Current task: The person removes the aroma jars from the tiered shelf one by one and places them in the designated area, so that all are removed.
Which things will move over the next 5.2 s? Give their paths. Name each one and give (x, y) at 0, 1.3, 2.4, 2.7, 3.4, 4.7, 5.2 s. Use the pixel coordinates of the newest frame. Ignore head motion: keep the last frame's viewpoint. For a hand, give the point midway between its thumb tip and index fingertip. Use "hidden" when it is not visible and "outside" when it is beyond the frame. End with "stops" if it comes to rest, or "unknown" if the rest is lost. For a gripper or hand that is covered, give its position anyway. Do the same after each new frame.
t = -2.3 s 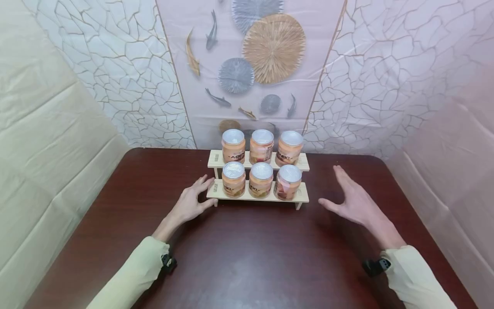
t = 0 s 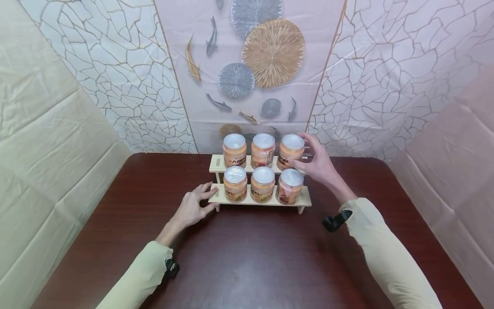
orange aroma jar with silver lid: (291, 150) (317, 148) (335, 159) (334, 164) (331, 174) (324, 181) (325, 182)
right hand: (297, 148) (324, 144) (342, 156) (341, 161) (338, 171) (332, 179) (332, 179)

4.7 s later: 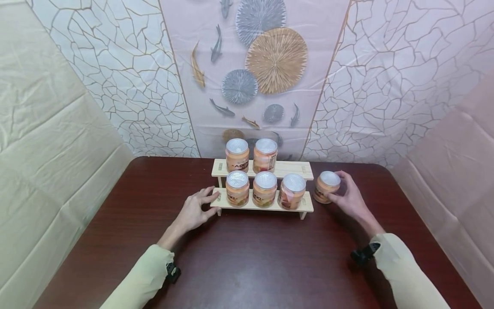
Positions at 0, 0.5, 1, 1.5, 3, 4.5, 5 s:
right hand: (334, 184) (334, 184) (334, 169) (306, 155) (271, 151) (271, 149) (277, 145)

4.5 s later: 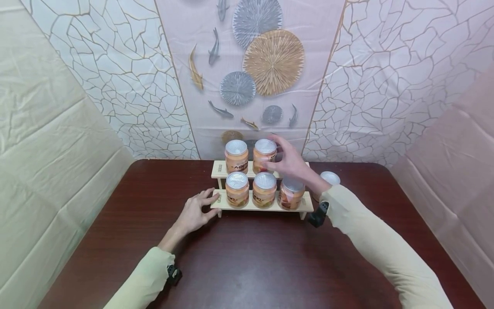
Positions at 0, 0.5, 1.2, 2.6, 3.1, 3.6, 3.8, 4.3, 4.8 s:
orange aroma jar with silver lid: (265, 155) (271, 152) (284, 148) (332, 145) (349, 152) (357, 158) (359, 160) (361, 166) (358, 173)
right hand: (269, 150) (276, 146) (290, 142) (339, 139) (354, 145) (364, 152) (367, 154) (368, 160) (367, 167)

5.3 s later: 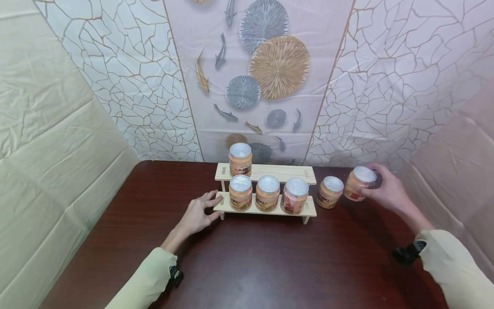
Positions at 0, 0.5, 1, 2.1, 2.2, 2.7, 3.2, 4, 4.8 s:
orange aroma jar with silver lid: (360, 184) (357, 187) (356, 190) (353, 195) stops
right hand: (367, 178) (364, 182) (362, 186) (359, 190) (359, 190) (359, 191) (349, 169) (274, 155) (250, 155)

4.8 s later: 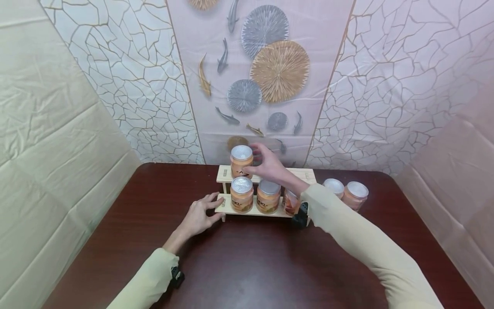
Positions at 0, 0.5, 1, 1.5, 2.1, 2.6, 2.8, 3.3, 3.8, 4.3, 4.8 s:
orange aroma jar with silver lid: (242, 161) (242, 161) (246, 159) (266, 152) (302, 149) (336, 148) (349, 149) (373, 159) (381, 166) (385, 176) (386, 184)
right hand: (251, 157) (247, 158) (251, 155) (271, 147) (307, 144) (342, 143) (356, 142) (377, 153) (388, 161) (394, 170) (393, 179)

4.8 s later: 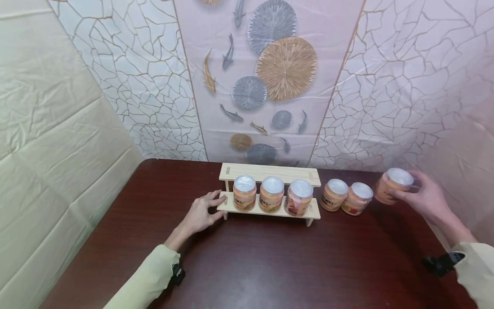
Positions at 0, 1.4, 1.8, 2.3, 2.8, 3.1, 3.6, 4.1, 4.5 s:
orange aroma jar with silver lid: (394, 186) (382, 201) stops
right hand: (399, 181) (389, 196) (389, 198) (388, 192) (354, 181) (325, 189) (308, 193) stops

